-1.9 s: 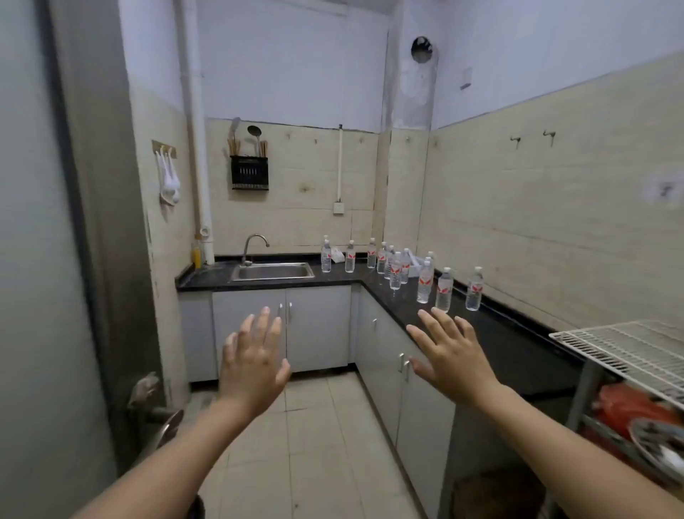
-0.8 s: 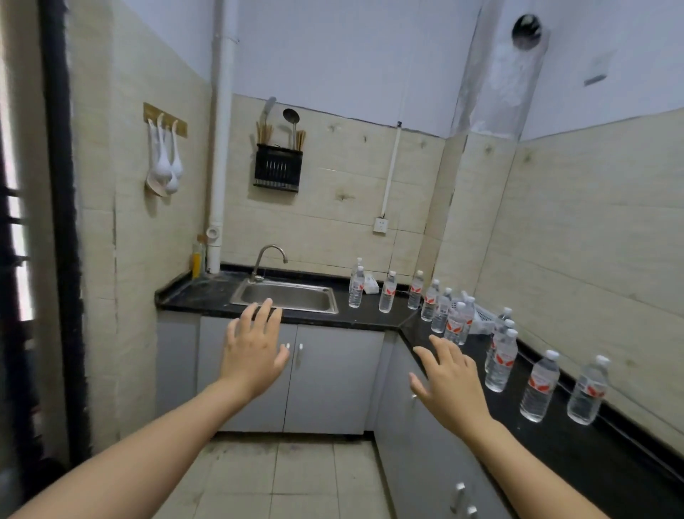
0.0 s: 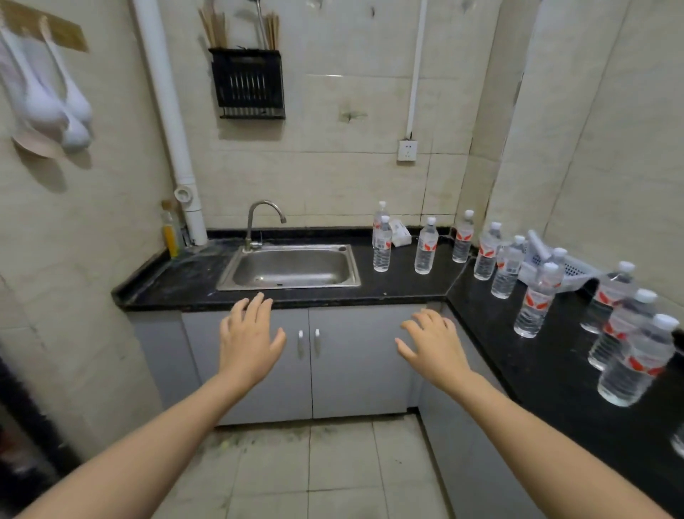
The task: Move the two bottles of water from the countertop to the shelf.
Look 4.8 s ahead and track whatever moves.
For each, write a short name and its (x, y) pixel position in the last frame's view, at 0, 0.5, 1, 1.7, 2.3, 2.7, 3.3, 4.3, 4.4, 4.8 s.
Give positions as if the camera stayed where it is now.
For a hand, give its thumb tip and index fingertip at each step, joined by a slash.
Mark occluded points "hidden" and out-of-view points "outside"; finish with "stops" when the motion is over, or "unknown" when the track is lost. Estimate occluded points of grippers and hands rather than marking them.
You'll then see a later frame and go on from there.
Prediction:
clear water bottle with red and white label: (382, 245) (382, 245) (382, 245) (382, 245) (384, 243) (390, 242) (429, 256) outside outside hidden
clear water bottle with red and white label: (425, 246) (425, 246) (425, 246) (425, 246) (421, 242) (421, 254) (453, 285) outside outside hidden
left hand: (279, 324)/(266, 294) (311, 287)/(304, 275) (370, 266)/(365, 259) (389, 264)/(380, 260) (391, 249)/(382, 242) (393, 251)/(387, 243) (426, 268)/(438, 262) outside outside unknown
right hand: (398, 354)/(409, 348) (399, 293)/(406, 303) (429, 274)/(433, 275) (423, 262)/(429, 259) (412, 248)/(428, 245) (410, 260)/(431, 259) (445, 292)/(462, 295) outside outside unknown

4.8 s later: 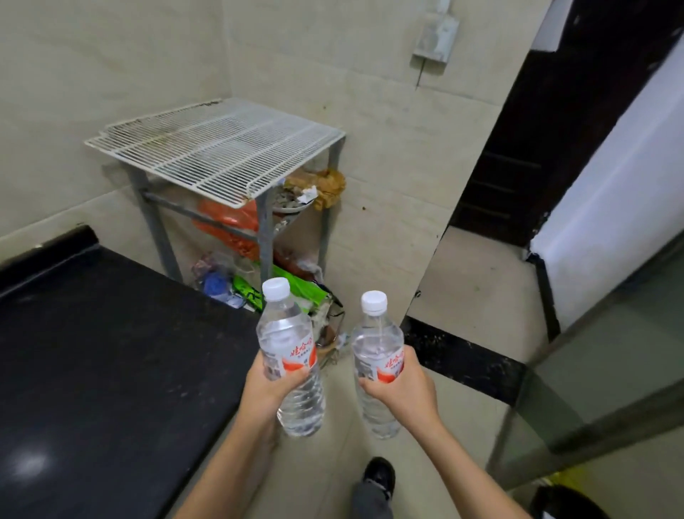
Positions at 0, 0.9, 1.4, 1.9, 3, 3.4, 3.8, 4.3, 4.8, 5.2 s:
clear water bottle with red and white label: (290, 356) (234, 72) (229, 65) (207, 56) (217, 62) (218, 63) (220, 62) (220, 62) hidden hidden
clear water bottle with red and white label: (379, 364) (333, 80) (298, 70) (239, 49) (239, 57) (238, 60) (239, 59) (239, 59) hidden hidden
left hand: (316, 373)/(299, 345) (254, 83)/(239, 68) (251, 74)/(226, 67) (221, 62)/(198, 58) (230, 71)/(216, 59) (228, 79)/(204, 73) (217, 87)/(201, 80) (204, 124)/(176, 119) (516, 396)/(529, 436) outside
right hand: (357, 379)/(384, 353) (317, 90)/(335, 77) (287, 74)/(300, 67) (232, 50)/(244, 46) (235, 65)/(238, 62) (245, 82)/(245, 79) (255, 95)/(251, 94) (237, 106)/(226, 109) (405, 314)/(390, 335) (590, 426)/(583, 461)

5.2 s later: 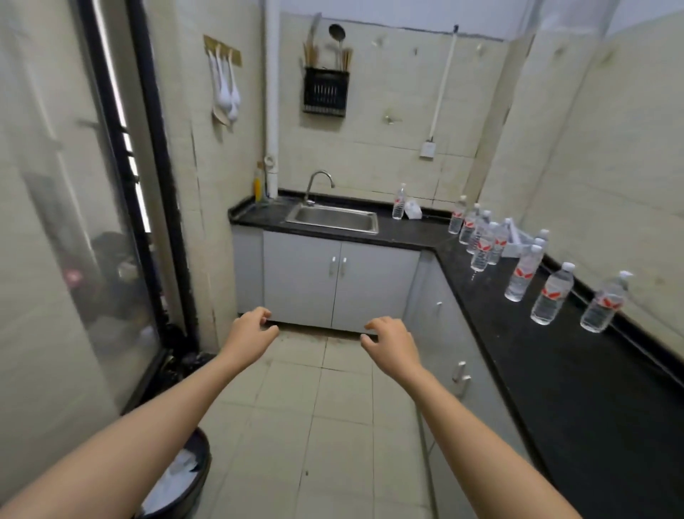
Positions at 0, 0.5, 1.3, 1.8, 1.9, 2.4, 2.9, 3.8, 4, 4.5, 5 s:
clear water bottle with red and white label: (399, 202) (399, 202) (399, 202) (399, 202) (399, 202) (399, 202) (399, 202) (403, 201) (405, 203) (410, 207) (409, 214)
clear water bottle with red and white label: (457, 215) (457, 215) (457, 215) (457, 215) (457, 215) (457, 215) (457, 215) (457, 215) (457, 214) (454, 213) (432, 217)
left hand: (275, 326)/(270, 314) (316, 291)/(314, 284) (333, 219)/(331, 218) (361, 209)/(362, 208) (365, 208)/(367, 207) (389, 202)/(390, 202) (394, 208)/(391, 206) (409, 201)/(407, 197) (412, 203)/(408, 200) (416, 208)/(410, 203) (414, 213)/(411, 209)
right hand: (364, 331)/(367, 324) (394, 310)/(399, 305) (389, 228)/(392, 225) (401, 219)/(406, 219) (406, 219)/(410, 218) (427, 208)/(430, 208) (426, 212)/(428, 213) (448, 213)/(464, 213) (447, 213)/(466, 212) (446, 212)/(456, 211) (428, 217)/(435, 212)

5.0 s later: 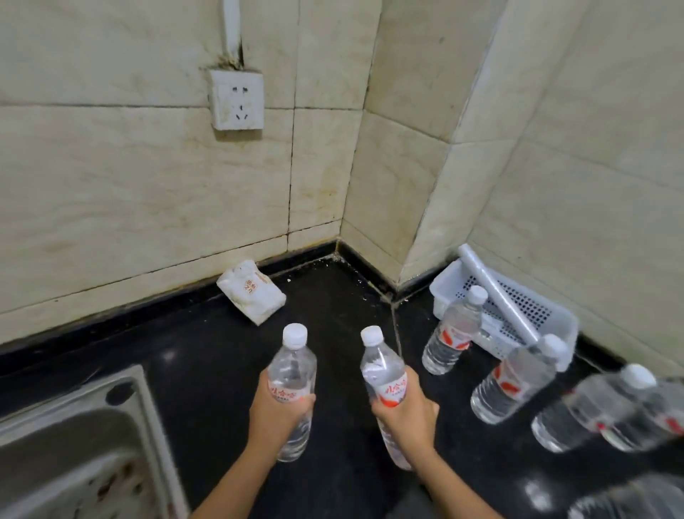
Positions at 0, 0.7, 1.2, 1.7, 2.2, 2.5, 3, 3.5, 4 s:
clear water bottle with red and white label: (291, 392) outside hidden hidden hidden hidden hidden hidden hidden
clear water bottle with red and white label: (388, 394) outside hidden hidden hidden hidden hidden hidden hidden
left hand: (315, 396)/(288, 363) outside unknown
right hand: (373, 399)/(391, 371) outside unknown

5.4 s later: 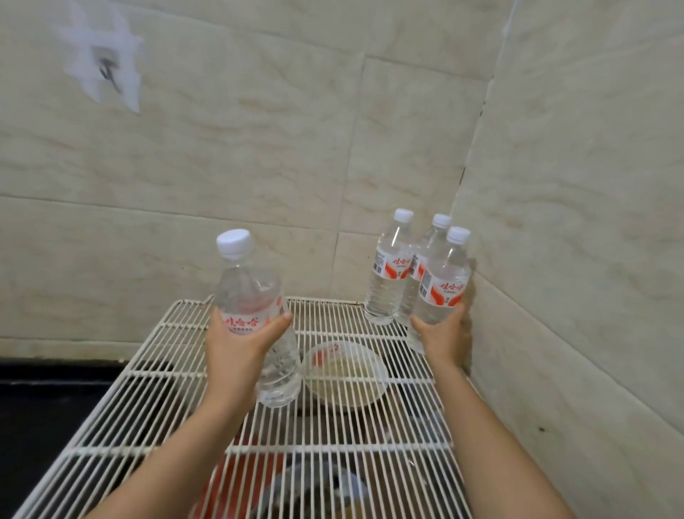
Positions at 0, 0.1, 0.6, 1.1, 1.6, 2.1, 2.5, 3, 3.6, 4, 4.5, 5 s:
clear water bottle with red and white label: (256, 319) (284, 313) (400, 284) (404, 284) (406, 281) (406, 281) hidden hidden hidden hidden hidden hidden
clear water bottle with red and white label: (440, 289) (440, 290) (437, 293) (438, 293) (435, 309) (435, 309) hidden hidden hidden hidden hidden hidden
left hand: (292, 316)/(259, 285) (320, 313)/(289, 282) (435, 290)/(394, 267) (435, 299)/(390, 272) (311, 312)/(291, 291) outside unknown
right hand: (405, 316)/(453, 302) (404, 323)/(457, 307) (427, 335)/(434, 330) (414, 337)/(443, 324) (378, 314)/(378, 299) (220, 491)/(206, 416) outside unknown

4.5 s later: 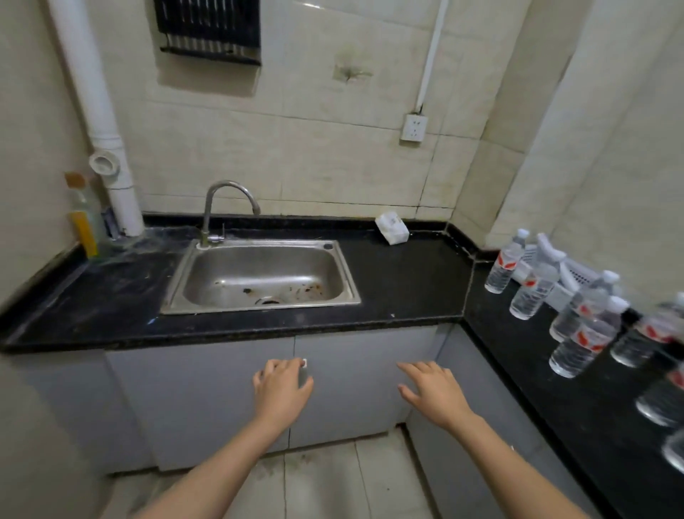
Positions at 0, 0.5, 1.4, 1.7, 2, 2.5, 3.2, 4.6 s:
clear water bottle with red and white label: (506, 261) (506, 261) (506, 261) (506, 261) (507, 260) (507, 264) (499, 282) outside
clear water bottle with red and white label: (535, 286) (535, 286) (535, 286) (535, 286) (539, 285) (545, 288) (530, 324) hidden
left hand: (309, 371)/(303, 359) (432, 334)/(429, 329) (481, 288)/(474, 283) (492, 280)/(483, 268) (514, 271)/(497, 250) (514, 272)/(506, 257) (505, 290)/(500, 275) outside
right hand: (399, 380)/(396, 356) (503, 373)/(511, 362) (516, 293)/(537, 286) (519, 280)/(554, 284) (516, 279)/(554, 294) (526, 284)/(551, 290) (517, 309)/(527, 327) unknown

